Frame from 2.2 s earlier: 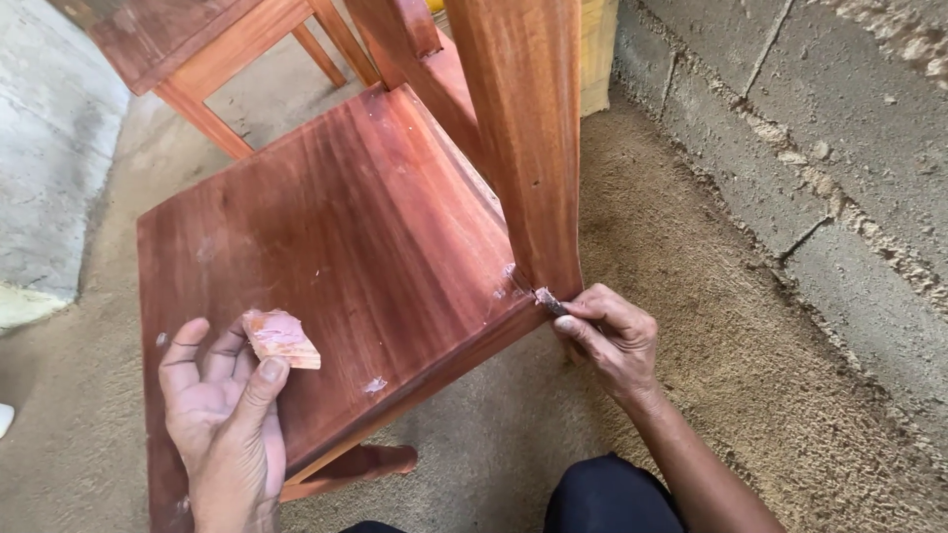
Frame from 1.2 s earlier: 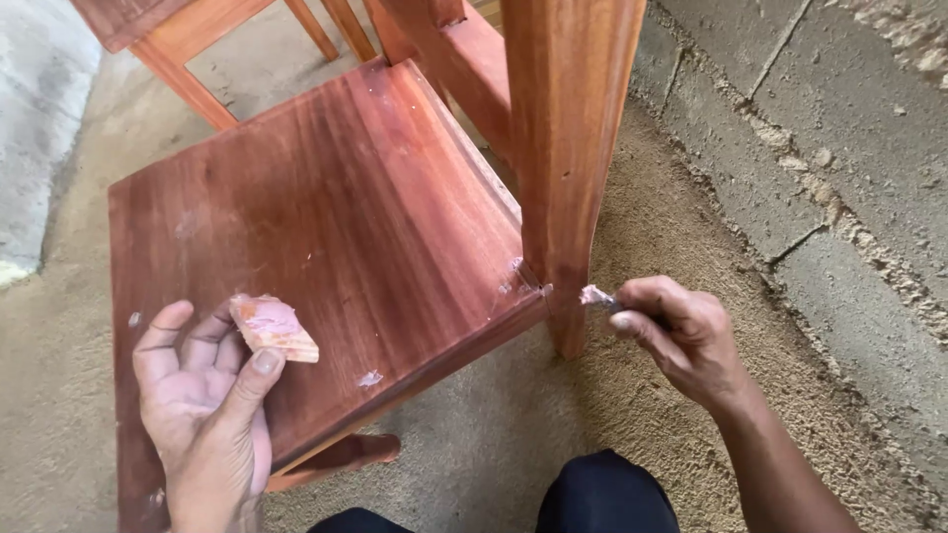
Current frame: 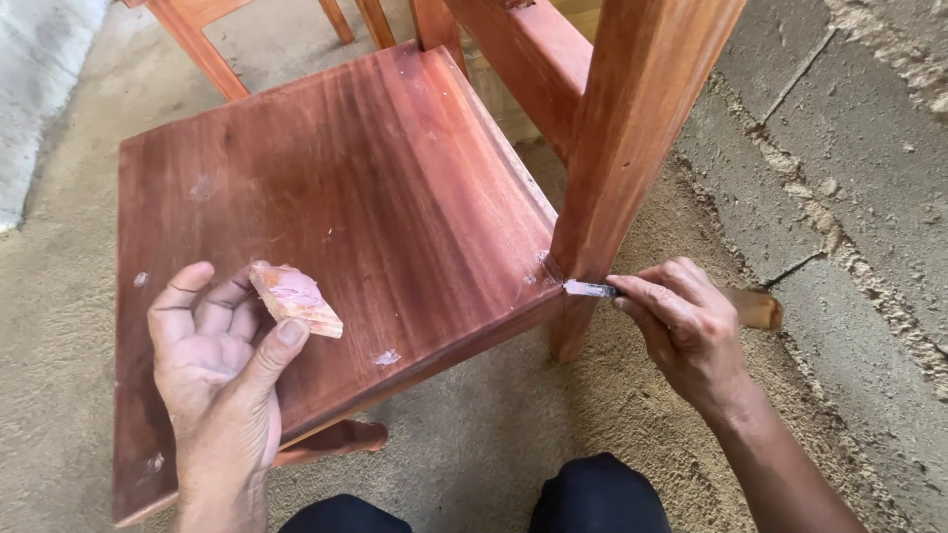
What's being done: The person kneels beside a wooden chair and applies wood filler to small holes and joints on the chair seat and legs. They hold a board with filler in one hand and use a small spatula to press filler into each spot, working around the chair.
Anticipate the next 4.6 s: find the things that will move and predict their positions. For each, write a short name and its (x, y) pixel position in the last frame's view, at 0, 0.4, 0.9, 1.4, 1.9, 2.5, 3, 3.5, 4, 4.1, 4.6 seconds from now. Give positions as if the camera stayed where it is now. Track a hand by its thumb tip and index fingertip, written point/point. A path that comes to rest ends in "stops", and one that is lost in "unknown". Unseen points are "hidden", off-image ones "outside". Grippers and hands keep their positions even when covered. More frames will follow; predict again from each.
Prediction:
narrow metal spatula with wooden handle: (607, 292) (616, 287) (630, 285) (649, 315) (624, 282) (610, 272) (618, 270) (632, 273) (611, 318) (602, 324) (599, 315)
right hand: (617, 300)/(612, 276) (634, 293)/(632, 273) (652, 293)/(643, 277) (665, 328)/(645, 311) (641, 291)/(634, 268) (626, 280)/(626, 257) (631, 280)/(646, 262) (645, 287)/(664, 271) (616, 345)/(614, 338) (616, 348)/(612, 336) (610, 341)/(606, 320)

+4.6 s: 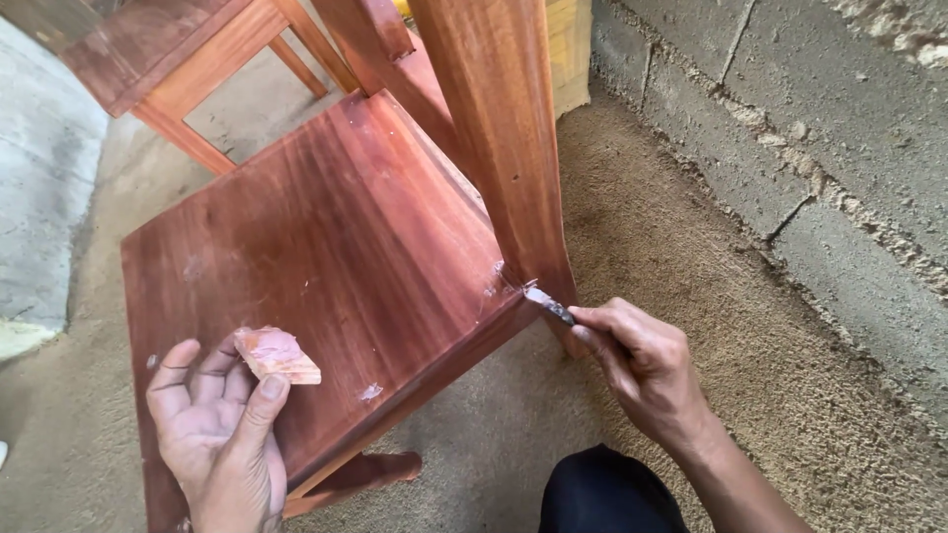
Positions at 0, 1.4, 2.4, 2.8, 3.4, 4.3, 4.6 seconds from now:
small wooden board with pink filler: (275, 355) (277, 356) (274, 352) (282, 349) (257, 364) stops
narrow metal spatula with wooden handle: (560, 311) (549, 312) (584, 316) (599, 343) (575, 336) (573, 329) (565, 329)
left hand: (278, 386)/(195, 345) (280, 388)/(198, 351) (281, 385)/(196, 349) (293, 382)/(202, 341) (274, 391)/(178, 353) stops
right hand: (576, 334)/(567, 315) (556, 332)/(559, 322) (598, 331)/(585, 325) (594, 329)/(593, 350) (568, 326)/(566, 345) stops

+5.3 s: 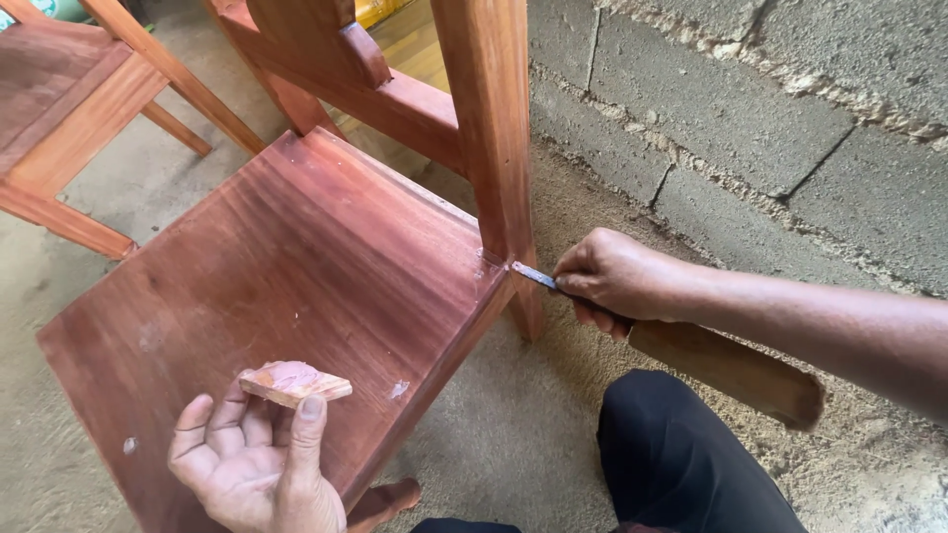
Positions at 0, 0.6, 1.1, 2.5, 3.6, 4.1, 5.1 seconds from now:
narrow metal spatula with wooden handle: (552, 283) (553, 276) (561, 269) (566, 119) (548, 131) (561, 137) (575, 111)
left hand: (315, 403)/(208, 400) (314, 401)/(204, 400) (313, 402)/(201, 400) (310, 388)/(200, 405) stops
right hand: (552, 280)/(554, 301) (555, 271)/(553, 292) (575, 278)/(565, 277) (506, 217)/(512, 211) (495, 233)/(493, 222) (502, 246)/(504, 233) (531, 220)/(515, 211)

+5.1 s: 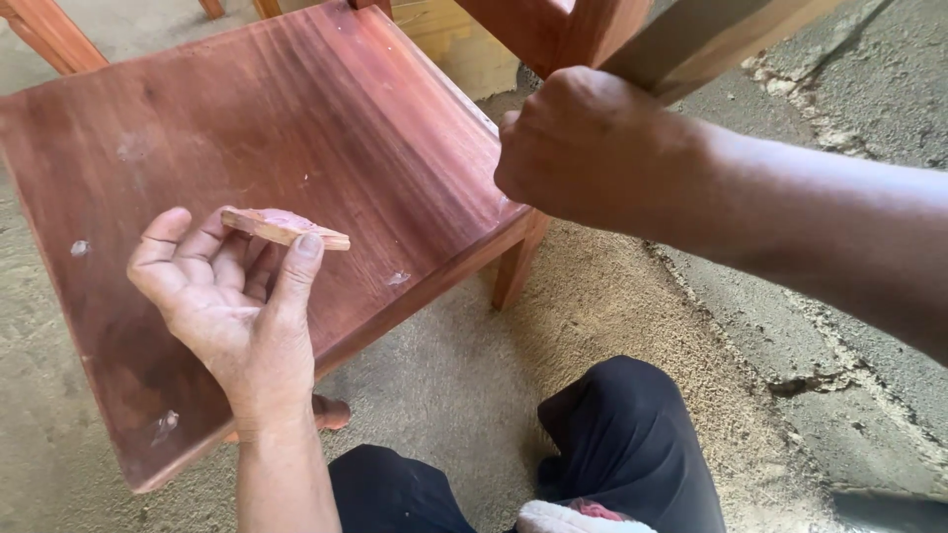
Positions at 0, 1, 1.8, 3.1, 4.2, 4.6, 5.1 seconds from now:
small wooden board with pink filler: (284, 228) (283, 229) (285, 229) (281, 228) (259, 303) (193, 403) (368, 294)
narrow metal spatula with wooden handle: (681, 52) (652, 57) (630, 52) (627, 36) (647, 36) (641, 102) (633, 182)
left hand: (314, 240)/(184, 216) (314, 242)/(179, 214) (315, 239)/(184, 215) (312, 238)/(177, 213) (276, 341)/(132, 322) (248, 447)/(55, 472) (402, 323)/(328, 359)
right hand: (589, 157)/(577, 142) (560, 169)/(563, 167) (544, 151)/(558, 152) (587, 207)/(593, 203) (526, 165)/(530, 151) (489, 208)/(493, 185) (648, 224)/(623, 215)

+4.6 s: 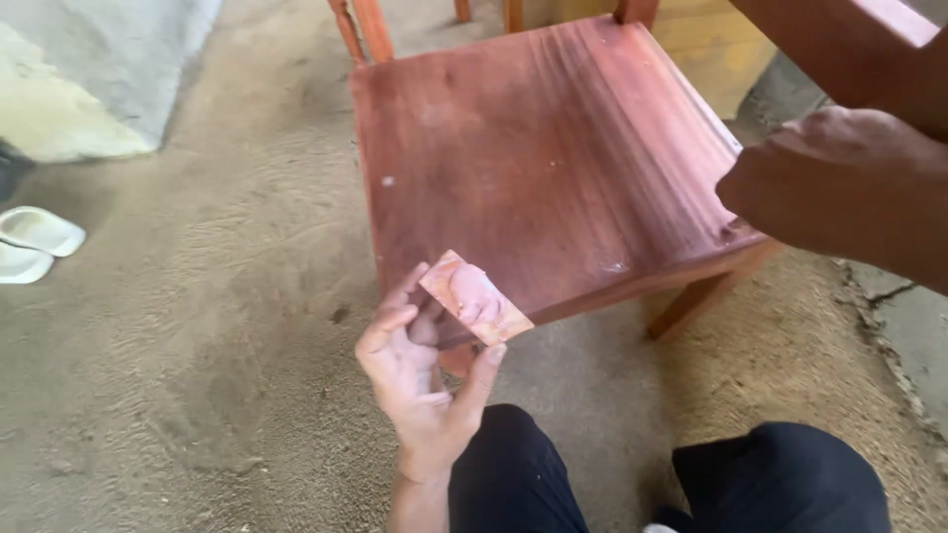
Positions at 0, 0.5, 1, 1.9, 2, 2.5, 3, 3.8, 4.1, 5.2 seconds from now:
small wooden board with pink filler: (476, 298) (621, 259) (593, 214) stops
narrow metal spatula with wooden handle: outside (938, 225) (746, 283) (756, 260) (755, 263) (758, 268) (755, 263) (741, 290) (738, 285) (744, 297)
left hand: (492, 346)/(400, 308) (633, 294)/(585, 298) (617, 231)/(576, 245) (623, 225)/(585, 235) (619, 226)/(580, 235) (620, 224)/(586, 234) (618, 221)/(576, 228) stops
right hand: (735, 217)/(745, 197) (946, 273)/(908, 258) (750, 301)/(754, 289) (752, 271)/(776, 262) (751, 274)/(774, 266) (763, 285)/(779, 273) (758, 278)/(770, 269) (738, 303)/(741, 291) (733, 301)/(738, 289) (750, 312)/(752, 304)

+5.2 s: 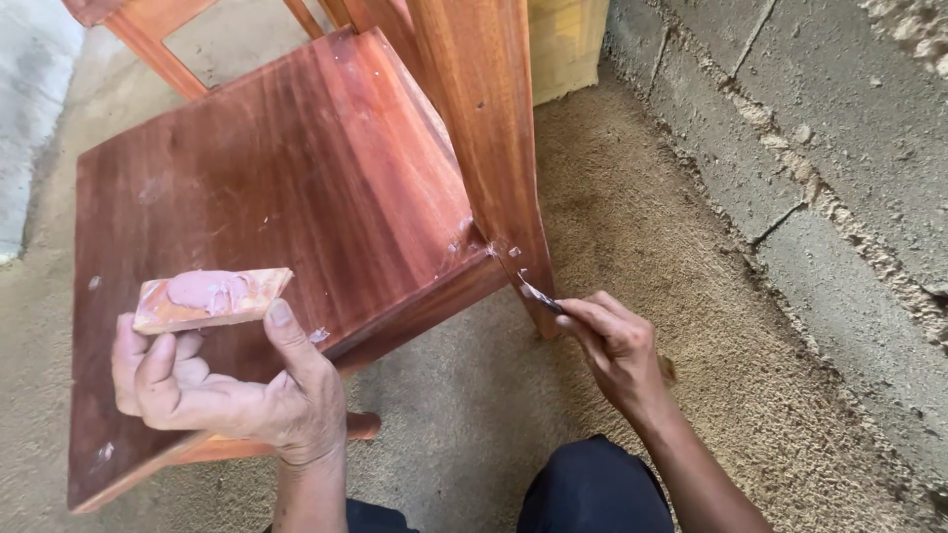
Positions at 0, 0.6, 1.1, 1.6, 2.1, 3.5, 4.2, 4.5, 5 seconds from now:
small wooden board with pink filler: (210, 299) (220, 294) (215, 300) (218, 297) (217, 298) (203, 295) outside outside (30, 331)
narrow metal spatula with wooden handle: (550, 303) (542, 286) (544, 293) (545, 286) (556, 294) (617, 308) (626, 378) (615, 358) (616, 354)
left hand: (277, 295)/(164, 339) (285, 294)/(170, 334) (280, 296)/(169, 340) (280, 294)/(172, 338) (282, 294)/(175, 338) (276, 298)/(157, 329) (99, 355)/outside (104, 350)/outside (130, 365)/outside
right hand: (558, 318)/(559, 310) (547, 298)/(544, 289) (556, 311)/(555, 307) (553, 300)/(554, 296) (562, 308)/(561, 307) (630, 326)/(622, 321) (585, 330)/(577, 346) (576, 309)/(573, 327) (581, 305)/(574, 321)

